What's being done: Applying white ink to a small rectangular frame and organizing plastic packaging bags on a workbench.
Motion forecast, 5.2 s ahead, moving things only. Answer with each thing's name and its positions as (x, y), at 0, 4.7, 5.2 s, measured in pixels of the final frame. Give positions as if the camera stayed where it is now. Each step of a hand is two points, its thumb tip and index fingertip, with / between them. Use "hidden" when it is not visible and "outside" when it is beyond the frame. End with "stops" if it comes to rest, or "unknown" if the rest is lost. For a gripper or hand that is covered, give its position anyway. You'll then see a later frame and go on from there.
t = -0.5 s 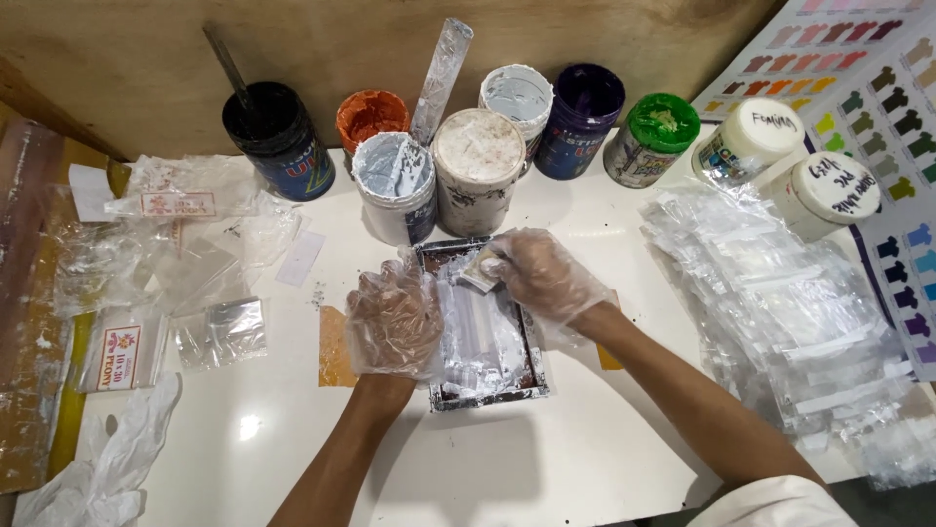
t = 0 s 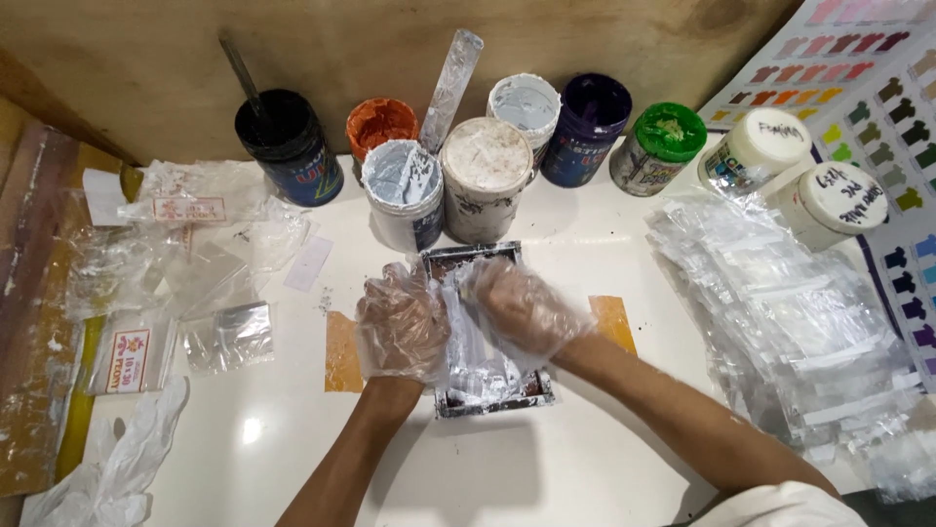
small rectangular screen-printing frame: (487, 331) (490, 328) (540, 310)
small ink squeegee: (472, 281) (503, 253) (543, 236)
left hand: (369, 290)/(411, 266) (368, 300)/(378, 269) (397, 334)/(393, 271)
right hand: (497, 295)/(481, 264) (520, 275)/(526, 278) (559, 252)/(568, 251)

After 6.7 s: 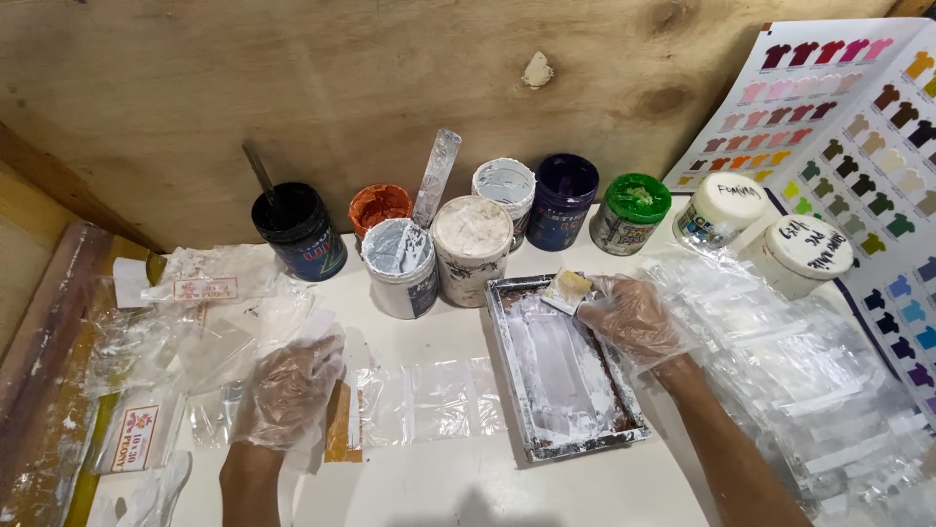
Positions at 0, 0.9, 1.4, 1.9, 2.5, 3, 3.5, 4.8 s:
small rectangular screen-printing frame: (563, 366) (522, 394) (522, 401) (514, 396) (506, 392) (447, 394) (538, 388) (540, 391)
small ink squeegee: (566, 291) (526, 311) (527, 320) (539, 346) (531, 367) (565, 290) (567, 300) (554, 308)
left hand: (337, 360)/(335, 338) (458, 374)/(467, 359) (472, 380)/(449, 332) (461, 383)/(435, 347) (457, 376)/(432, 356) (397, 371)/(394, 344) (483, 357)/(458, 346) (491, 365)/(466, 328)
right hand: (584, 306)/(611, 317) (546, 328)/(546, 312) (539, 313)/(540, 297) (531, 347)/(541, 343) (553, 362)/(536, 358) (578, 284)/(577, 295) (580, 295)/(576, 289) (567, 305)/(558, 303)

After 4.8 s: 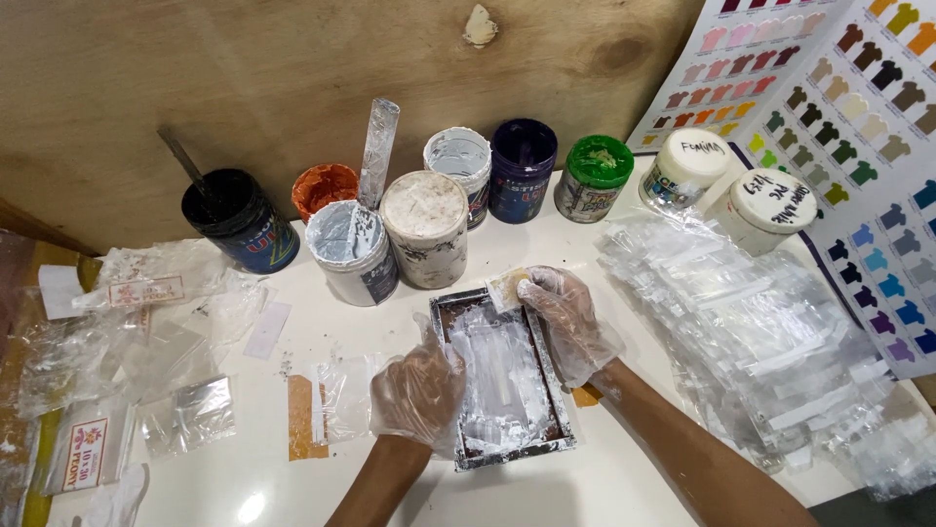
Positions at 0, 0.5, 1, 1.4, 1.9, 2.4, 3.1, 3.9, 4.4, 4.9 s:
small ink squeegee: (509, 290) (514, 290) (509, 292) (511, 291) (508, 293) (509, 295) (490, 316) (497, 353) (494, 341) (512, 416)
left hand: (453, 352)/(425, 316) (415, 338)/(387, 334) (440, 399)/(423, 312) (445, 412)/(429, 323) (445, 410)/(429, 323) (447, 409)/(431, 321) (472, 405)/(449, 322) stops
right hand: (521, 286)/(514, 284) (528, 288)/(518, 283) (526, 288)/(523, 289) (529, 290)/(525, 286) (527, 291)/(522, 287) (537, 300)/(528, 287) (499, 324)/(492, 322) (520, 355)/(497, 341) (514, 323)/(506, 322) (533, 417)/(536, 411)

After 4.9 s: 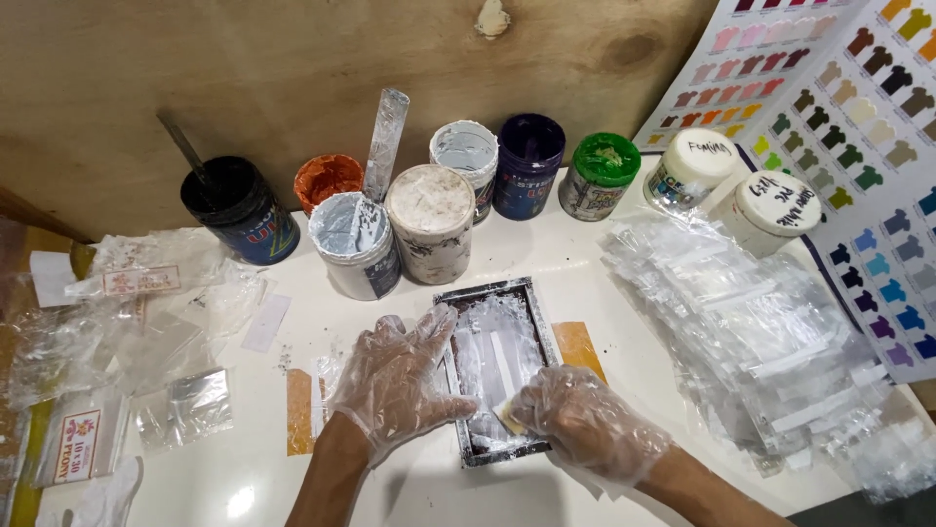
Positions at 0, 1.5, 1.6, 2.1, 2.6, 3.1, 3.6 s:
small rectangular screen-printing frame: (503, 372) (510, 371) (509, 375) (509, 373) (507, 368) (554, 324) (588, 297)
small ink squeegee: (512, 414) (503, 280) (502, 285) (500, 291) (500, 291) (555, 243) (596, 216)
left hand: (469, 405)/(449, 318) (475, 405)/(449, 312) (475, 408)/(449, 316) (429, 394)/(420, 319) (401, 392)/(400, 313) (402, 390)/(402, 316) (335, 348)/(353, 313)
right hand: (532, 415)/(537, 410) (531, 257)/(521, 249) (516, 263)/(508, 250) (554, 269)/(539, 270) (534, 320)/(535, 322) (586, 273)/(580, 259) (630, 246)/(632, 257)

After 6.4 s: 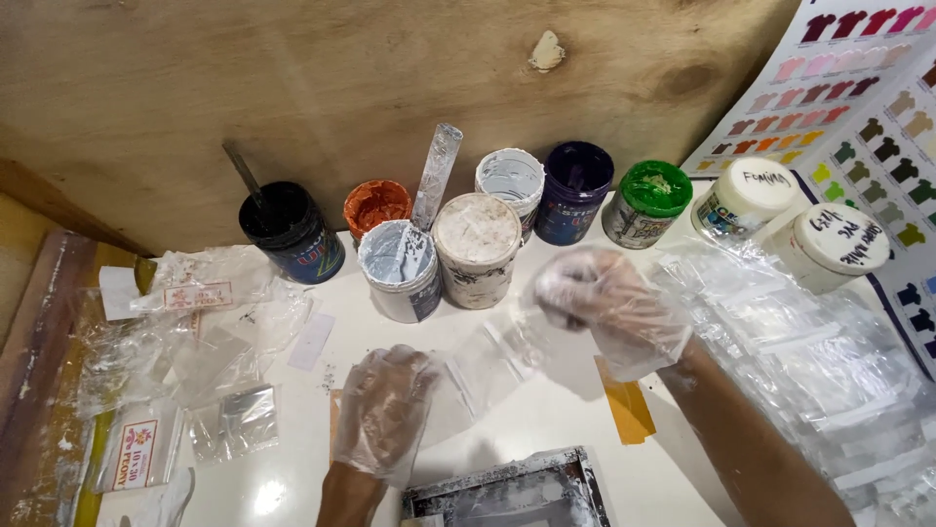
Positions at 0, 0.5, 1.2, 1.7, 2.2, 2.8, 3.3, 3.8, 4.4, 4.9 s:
clear plastic bag with white printed stripes: (480, 366) (459, 373) (468, 348) (513, 309) (674, 258) (773, 300) (725, 308) (729, 317) (752, 316) (752, 316)
left hand: (390, 366)/(400, 364) (420, 379)/(409, 346) (429, 368)/(433, 353) (473, 392)/(470, 367) (709, 371)/(656, 357) (893, 381)/(821, 365) (823, 390)/(775, 381) (877, 410)/(829, 426) (699, 345)/(641, 261) (493, 391)/(496, 364)
right hand: (543, 290)/(536, 309) (531, 416)/(497, 408) (518, 294)/(512, 279) (540, 230)/(530, 232) (717, 140)/(701, 147) (801, 218)/(790, 204) (709, 257)/(707, 235) (716, 232)/(734, 223) (765, 89)/(731, 77) (416, 304)/(489, 181)

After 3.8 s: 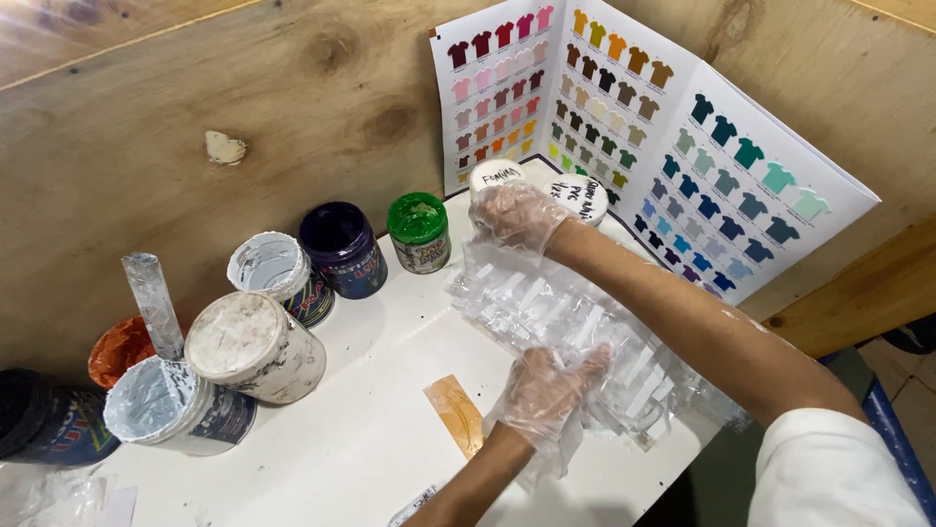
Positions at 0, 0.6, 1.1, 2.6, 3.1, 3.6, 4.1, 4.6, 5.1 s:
clear plastic bag with white printed stripes: (538, 293) (556, 284) (556, 284) hidden hidden hidden hidden hidden hidden
left hand: (595, 348)/(577, 375) (410, 375)/(336, 322) (282, 496)/(268, 470) outside outside outside outside outside outside
right hand: (475, 236)/(485, 224) (330, 155)/(317, 148) outside/(35, 354) outside outside outside outside outside outside

